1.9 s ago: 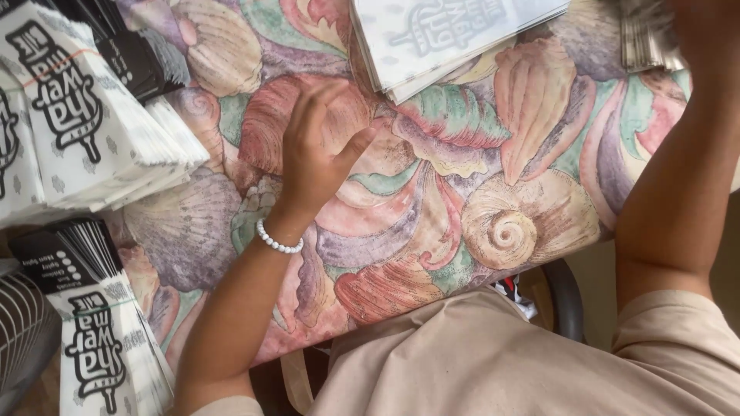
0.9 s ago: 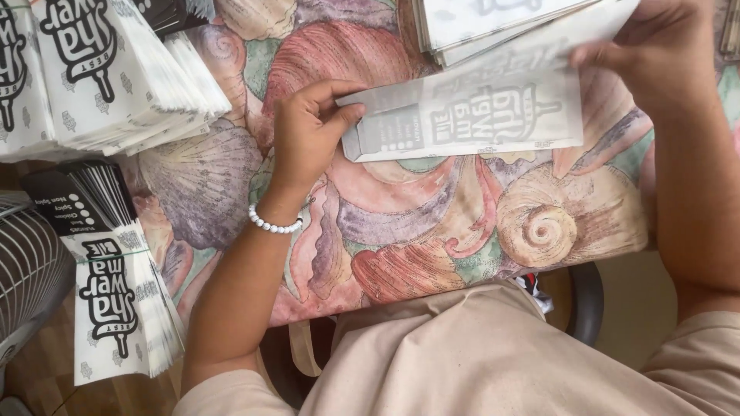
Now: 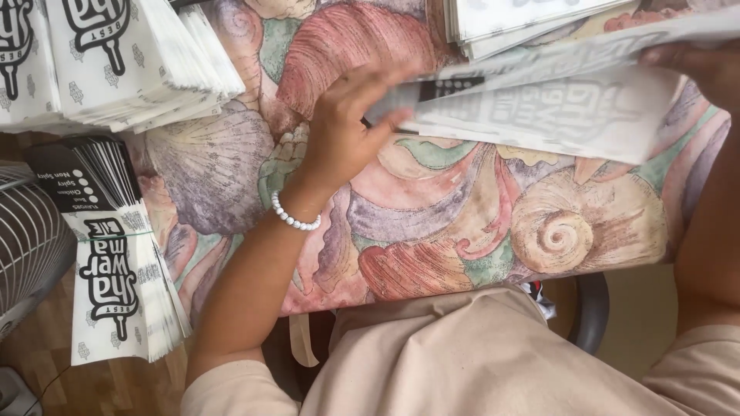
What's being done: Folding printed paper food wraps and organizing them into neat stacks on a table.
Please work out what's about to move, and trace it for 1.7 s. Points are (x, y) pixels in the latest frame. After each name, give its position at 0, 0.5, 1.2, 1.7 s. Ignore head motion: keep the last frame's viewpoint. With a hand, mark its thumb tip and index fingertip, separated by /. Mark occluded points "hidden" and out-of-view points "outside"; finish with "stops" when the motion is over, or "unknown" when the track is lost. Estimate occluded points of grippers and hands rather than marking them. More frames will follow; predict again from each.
printed white paper wrap: (543, 98) (568, 77) (502, 112) (511, 155)
left hand: (413, 108)/(412, 67) (397, 103)/(396, 113) (442, 136)/(450, 96) (462, 149)/(443, 68)
right hand: (644, 49)/(641, 48) (653, 39)/(642, 26) unknown

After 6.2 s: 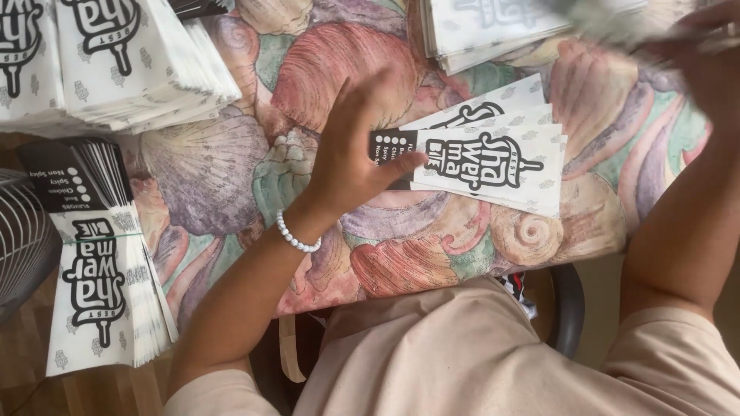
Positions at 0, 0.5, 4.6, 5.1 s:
printed white paper wrap: (613, 25) (507, 149) hidden hidden
printed white paper wrap: hidden hidden (489, 133) (502, 82)
left hand: (426, 159)/(396, 73) (405, 128)/(405, 123) (433, 136)/(429, 78) (400, 104)/(392, 94)
right hand: (645, 39)/(680, 25) (648, 108)/(608, 25) (548, 138)/(538, 83) unknown

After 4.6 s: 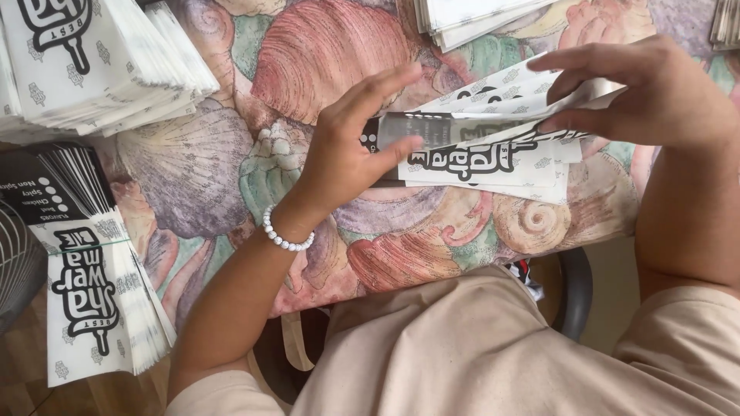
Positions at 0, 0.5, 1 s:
printed white paper wrap: (486, 127) (498, 76) (487, 98)
left hand: (423, 137)/(415, 76) (386, 104)/(376, 93) (381, 103)/(368, 89)

